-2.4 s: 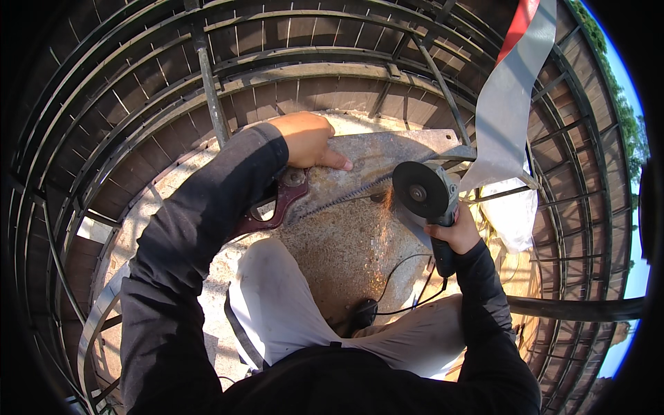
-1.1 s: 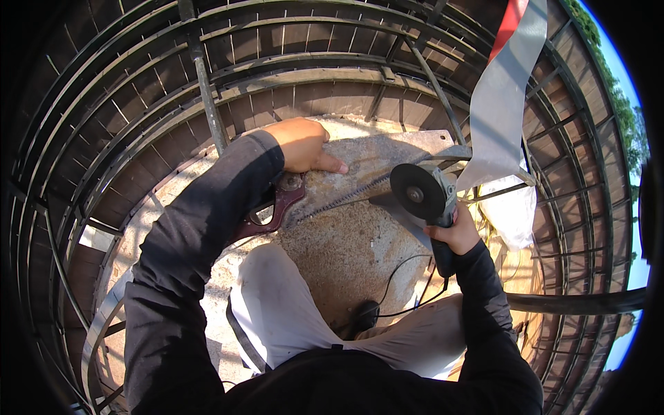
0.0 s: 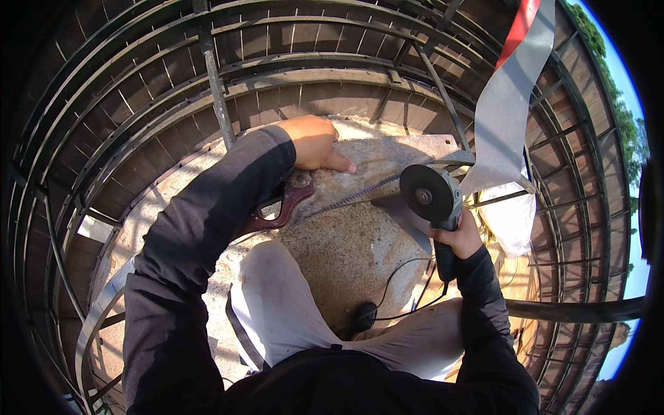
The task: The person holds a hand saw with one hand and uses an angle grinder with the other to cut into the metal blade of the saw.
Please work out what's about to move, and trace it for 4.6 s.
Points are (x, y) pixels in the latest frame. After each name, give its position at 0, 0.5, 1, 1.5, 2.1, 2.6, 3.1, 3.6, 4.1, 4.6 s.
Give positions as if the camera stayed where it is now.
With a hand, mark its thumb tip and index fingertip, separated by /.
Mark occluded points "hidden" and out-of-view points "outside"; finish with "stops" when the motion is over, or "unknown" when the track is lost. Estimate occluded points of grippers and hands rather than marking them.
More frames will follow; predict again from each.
rusty hand saw with dark red handle: (356, 177) (355, 178) (356, 178) (355, 178) (355, 177) (355, 178) (356, 178) (355, 176) (346, 166) (407, 212)
corded angle grinder: (442, 216) (440, 216) (440, 215) (442, 215) (442, 217) (441, 215) (441, 214) (449, 216) (482, 233) (488, 252)
right hand: (431, 236)/(434, 208) (428, 233)/(434, 211) (428, 232)/(434, 211) (430, 233)/(434, 210) (431, 234)/(436, 209) (430, 232)/(434, 208) (430, 231)/(434, 212) (437, 234)/(441, 212) (472, 238)/(473, 233) (513, 251)/(487, 239)

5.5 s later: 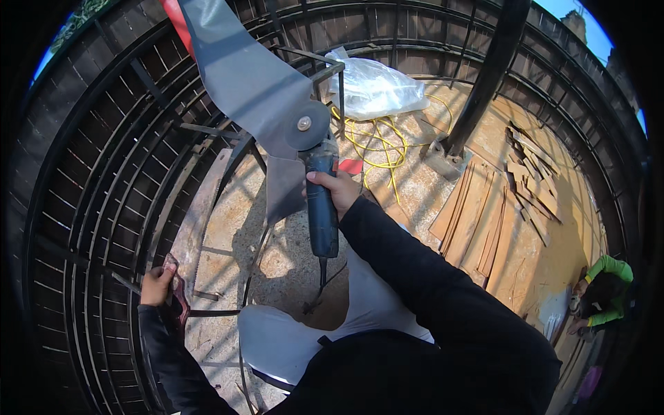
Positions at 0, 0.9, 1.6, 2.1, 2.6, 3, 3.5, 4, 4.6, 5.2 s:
rusty hand saw with dark red handle: (195, 228) (70, 302) (71, 293) (87, 284) (141, 273) (188, 254) (192, 248) (189, 248) (189, 249) (170, 225)
corded angle grinder: (320, 174) (266, 188) (261, 191) (273, 176) (278, 177) (284, 173) stops
left hand: (172, 267)/(169, 278) (71, 340)/(64, 348) (67, 332)/(54, 337) (78, 317)/(63, 324) (127, 309)/(121, 315) (167, 282)/(164, 290) (168, 271)/(168, 280) (169, 271)/(163, 277) (171, 272)/(161, 275) unknown
right hand: (310, 175)/(309, 179) (260, 193)/(256, 187) (257, 200)/(251, 192) (271, 182)/(267, 175) (275, 180)/(271, 179) (281, 181)/(278, 175) (284, 182)/(280, 177) (284, 185)/(280, 180) (281, 187)/(278, 180) (287, 186)/(282, 185)

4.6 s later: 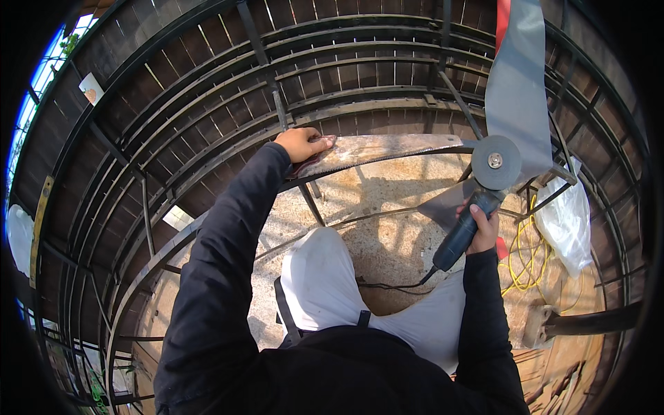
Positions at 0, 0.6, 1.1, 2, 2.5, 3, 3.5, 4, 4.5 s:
rusty hand saw with dark red handle: (360, 150) (374, 145) stops
corded angle grinder: (480, 204) (485, 207) (576, 232) hidden (642, 211) (637, 226) hidden hidden hidden
right hand: (473, 206)/(475, 199) (478, 212)/(474, 205) (571, 228)/(568, 225) unknown

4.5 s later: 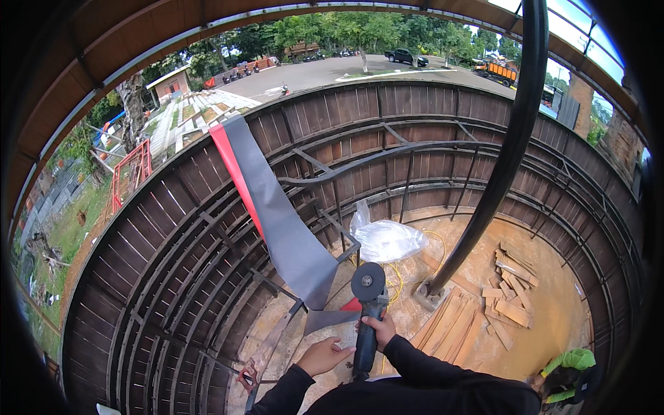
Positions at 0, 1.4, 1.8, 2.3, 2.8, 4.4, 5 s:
corded angle grinder: (368, 314) (345, 332) (354, 331) (337, 322) (319, 333) (311, 339) (311, 339)
left hand: (356, 350)/(342, 341) (357, 370)/(355, 371) (360, 363)/(356, 364) (258, 345)/(249, 344) (266, 355)/(255, 358) stops
right hand: (364, 319)/(364, 314) (358, 326)/(340, 337) (360, 323)/(349, 334) (334, 326)/(332, 319) (319, 341)/(317, 334) (315, 349)/(312, 341) (315, 349)/(312, 341)

